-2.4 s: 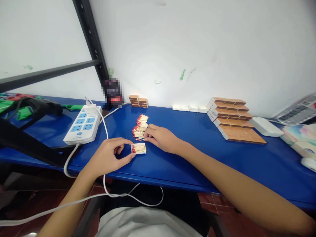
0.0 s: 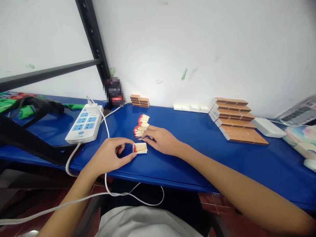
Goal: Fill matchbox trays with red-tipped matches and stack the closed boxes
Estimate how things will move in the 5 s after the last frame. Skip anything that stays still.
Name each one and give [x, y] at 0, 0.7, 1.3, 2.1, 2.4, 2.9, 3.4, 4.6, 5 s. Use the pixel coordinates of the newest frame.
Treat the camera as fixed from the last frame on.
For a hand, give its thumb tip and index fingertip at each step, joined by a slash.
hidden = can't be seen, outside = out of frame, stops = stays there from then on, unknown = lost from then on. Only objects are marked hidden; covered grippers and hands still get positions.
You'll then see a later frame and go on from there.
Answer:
red-tipped match: [141, 139] [141, 138] [139, 145] hidden hidden hidden hidden hidden hidden
right hand: [145, 139]/[143, 140] [144, 137]/[145, 139] [144, 146]/[145, 144] [142, 145]/[145, 147] [141, 146]/[145, 148] [140, 146]/[147, 148] [142, 138]/[140, 138] [143, 138]/[143, 140] [146, 134]/[147, 136]

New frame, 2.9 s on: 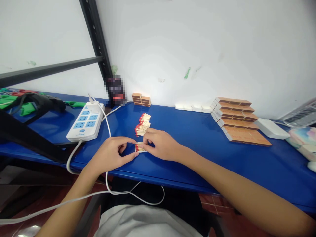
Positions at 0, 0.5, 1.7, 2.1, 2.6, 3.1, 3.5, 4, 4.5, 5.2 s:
right hand: [142, 145]/[148, 147] [143, 137]/[141, 137] [145, 137]/[145, 139] [147, 134]/[148, 135] [145, 135]/[144, 136] [145, 135]/[143, 136] [144, 136]/[144, 137] [145, 135]/[146, 135] [144, 139]/[144, 140] [145, 133]/[147, 134]

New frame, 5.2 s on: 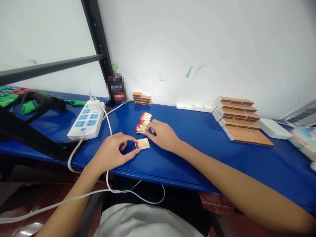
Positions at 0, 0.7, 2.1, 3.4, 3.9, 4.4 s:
red-tipped match: hidden [150, 127] [142, 140] [141, 145] hidden hidden
right hand: [146, 132]/[148, 133] [154, 129]/[156, 130] [149, 141]/[151, 143] [146, 141]/[146, 143] [150, 138]/[152, 139] [144, 137]/[146, 138]

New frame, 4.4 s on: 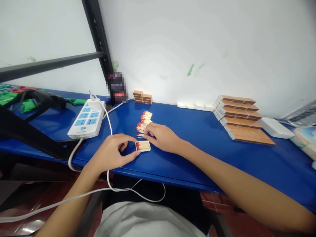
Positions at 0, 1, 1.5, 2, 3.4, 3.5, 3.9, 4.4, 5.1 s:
red-tipped match: hidden hidden hidden [141, 135] [144, 138] [144, 137] [144, 135] [143, 142] hidden
right hand: [145, 136]/[147, 137] [148, 135]/[148, 136] [148, 136]/[147, 138] [145, 135]/[144, 135] [149, 136]/[151, 137] [149, 136]/[149, 136] [150, 133]/[152, 134] [148, 141]/[149, 143] [145, 144]/[148, 145]

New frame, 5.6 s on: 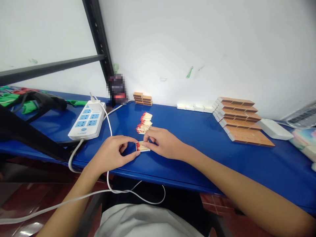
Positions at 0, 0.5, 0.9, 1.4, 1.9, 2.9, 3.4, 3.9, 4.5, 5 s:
white matchbox tray: [143, 146] [142, 147] [142, 147] [142, 144] [140, 141] [136, 132] [136, 132] [136, 132] [138, 136] [137, 135]
orange-brown matchbox sleeve: [148, 97] [148, 97] [148, 97] [148, 97] [146, 96] [149, 127] stops
left hand: [139, 152]/[137, 144] [139, 152]/[137, 144] [138, 152]/[137, 144] [137, 149]/[136, 141] [135, 147]/[135, 138] [132, 140]/[132, 131] [132, 139]/[131, 131] [133, 139]/[131, 131] [134, 144]/[133, 134] [133, 143]/[132, 132]
right hand: [144, 143]/[147, 145] [144, 146]/[144, 148] [160, 118]/[162, 119] [165, 102]/[165, 101] [147, 97]/[151, 100] [154, 126]/[154, 131] [155, 125]/[155, 131] [154, 124]/[156, 131] [152, 124]/[156, 132] [150, 126]/[151, 122]

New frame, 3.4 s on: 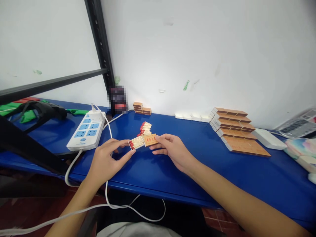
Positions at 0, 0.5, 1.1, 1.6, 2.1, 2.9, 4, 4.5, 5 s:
orange-brown matchbox sleeve: [151, 140] [151, 140] [151, 142] [150, 143] [149, 144] [138, 157] [246, 134] [238, 130] [230, 130]
left hand: [133, 150]/[132, 141] [134, 150]/[132, 142] [134, 155]/[134, 144] [134, 155]/[133, 143] [135, 155]/[132, 145] [139, 163]/[137, 149] [134, 151]/[134, 149] [134, 151]/[134, 150] [134, 152]/[134, 152]
right hand: [156, 136]/[156, 141] [154, 134]/[157, 142] [153, 135]/[156, 142] [151, 137]/[152, 133] [148, 144]/[146, 131] [140, 161]/[137, 139] [249, 133]/[249, 133] [237, 131]/[239, 130] [232, 133]/[234, 131]

